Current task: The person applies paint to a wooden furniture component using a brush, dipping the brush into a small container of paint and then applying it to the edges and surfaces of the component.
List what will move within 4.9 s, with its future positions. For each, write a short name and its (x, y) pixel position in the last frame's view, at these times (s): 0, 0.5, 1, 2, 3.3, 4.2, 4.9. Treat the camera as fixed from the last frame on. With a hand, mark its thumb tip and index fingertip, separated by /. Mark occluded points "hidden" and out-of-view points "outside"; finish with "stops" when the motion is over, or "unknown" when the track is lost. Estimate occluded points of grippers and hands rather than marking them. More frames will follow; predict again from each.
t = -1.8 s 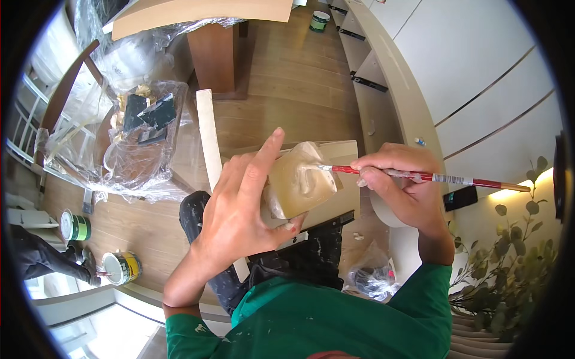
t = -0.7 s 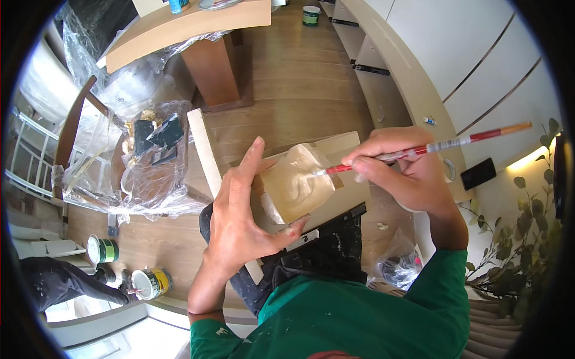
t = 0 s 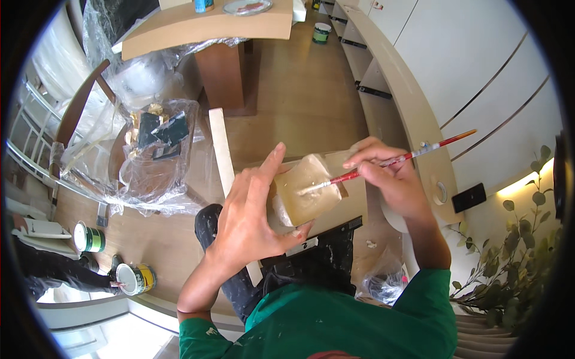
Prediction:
small square container of beige paint: (305, 191) (306, 175) (299, 175) hidden (292, 198) stops
thin red-handled paintbrush: (391, 162) (389, 152) (390, 155) (413, 176) (414, 179) (409, 169) (382, 150)
left hand: (300, 218)/(278, 142) (309, 213)/(276, 130) (246, 155)/(295, 151) unknown
right hand: (358, 171)/(346, 165) (344, 155)/(325, 144) (341, 157)/(322, 149) (327, 184)/(328, 183) (337, 197)/(335, 195) (314, 180)/(321, 180) (307, 194)/(307, 194)

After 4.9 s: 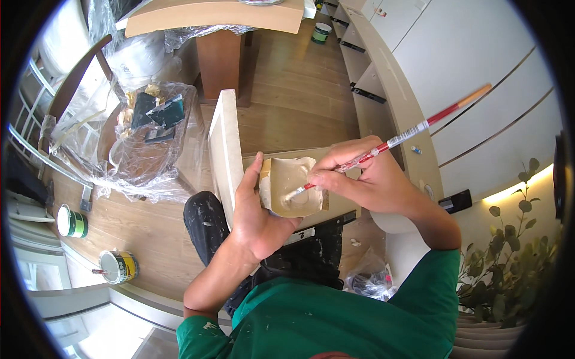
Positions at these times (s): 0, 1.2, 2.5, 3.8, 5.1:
thin red-handled paintbrush: (388, 144) (394, 187) (409, 174) (406, 175) (384, 180)
right hand: (315, 181)/(313, 182) (319, 187)/(313, 177) (335, 189)/(334, 182) (336, 195)/(331, 189) (317, 202)/(310, 195)

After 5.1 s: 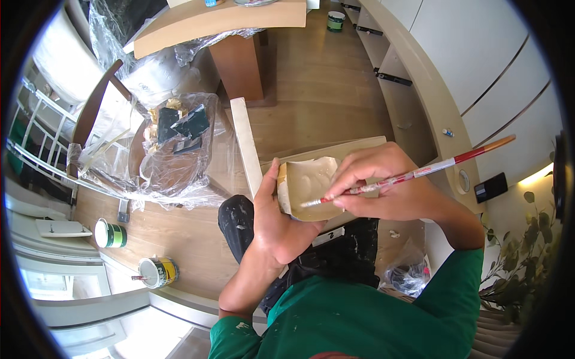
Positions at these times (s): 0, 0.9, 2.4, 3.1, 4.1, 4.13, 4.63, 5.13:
thin red-handled paintbrush: (410, 175) (430, 168) (421, 139) (432, 147) (432, 144) (432, 144) (441, 145) (423, 121)
right hand: (341, 204)/(332, 197) (358, 192)/(351, 186) (358, 186)/(349, 180) (360, 179)/(353, 175) (389, 169)/(384, 165) (390, 169)/(384, 165) (396, 169)/(392, 167) (389, 149)/(385, 139)

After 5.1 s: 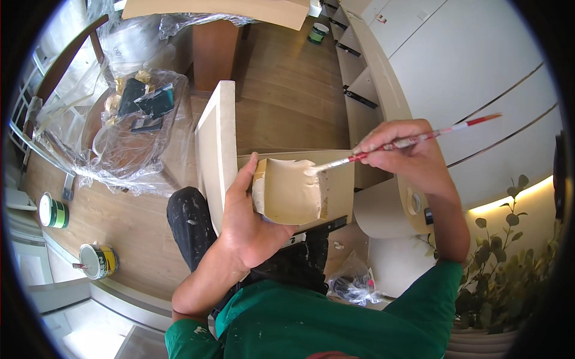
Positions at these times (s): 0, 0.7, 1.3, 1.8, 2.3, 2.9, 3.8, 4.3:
thin red-handled paintbrush: (406, 143) (408, 143) (389, 146) (401, 153) (383, 141) (401, 147) (378, 166) (377, 170)
right hand: (369, 162)/(367, 153) (368, 160)/(364, 154) (356, 161)/(353, 151) (370, 167)/(370, 159) (363, 144)/(354, 144) (384, 145)/(375, 143) (367, 162)/(355, 158) (364, 166)/(354, 164)

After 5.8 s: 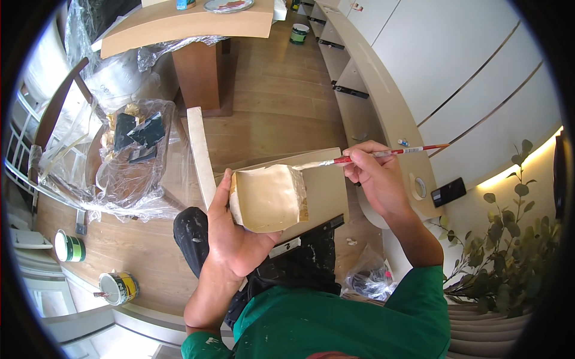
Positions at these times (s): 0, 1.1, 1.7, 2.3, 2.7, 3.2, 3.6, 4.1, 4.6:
thin red-handled paintbrush: (374, 155) (367, 121) (380, 128) (387, 129) (385, 127) (387, 156) (392, 155) (380, 164) (366, 172)
right hand: (357, 152)/(348, 153) (307, 187)/(310, 187) (312, 170)/(311, 170) (309, 167)/(313, 165) (303, 173)/(312, 171) (311, 210)/(312, 205) (320, 184)/(316, 182) (306, 200)/(304, 195) (290, 191)/(288, 185)

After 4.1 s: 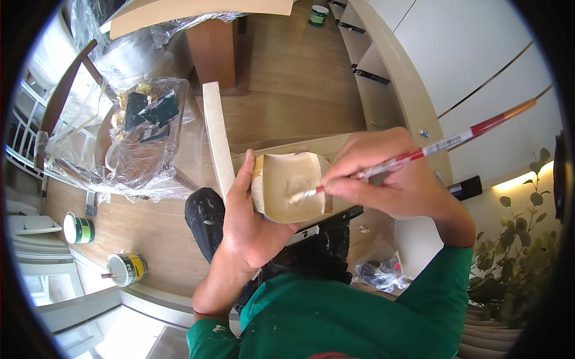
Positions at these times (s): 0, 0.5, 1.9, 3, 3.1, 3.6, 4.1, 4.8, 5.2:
thin red-handled paintbrush: (413, 155) (398, 163) (416, 188) (429, 170) (431, 165) (408, 130) (423, 151) (416, 154) (408, 163)
right hand: (333, 189)/(330, 183) (315, 178)/(313, 171) (318, 177)/(329, 173) (328, 169)/(345, 165) (320, 166)/(341, 162) (318, 188)/(326, 182) (323, 183)/(332, 177) (327, 165)/(329, 163) (322, 185)/(326, 182)

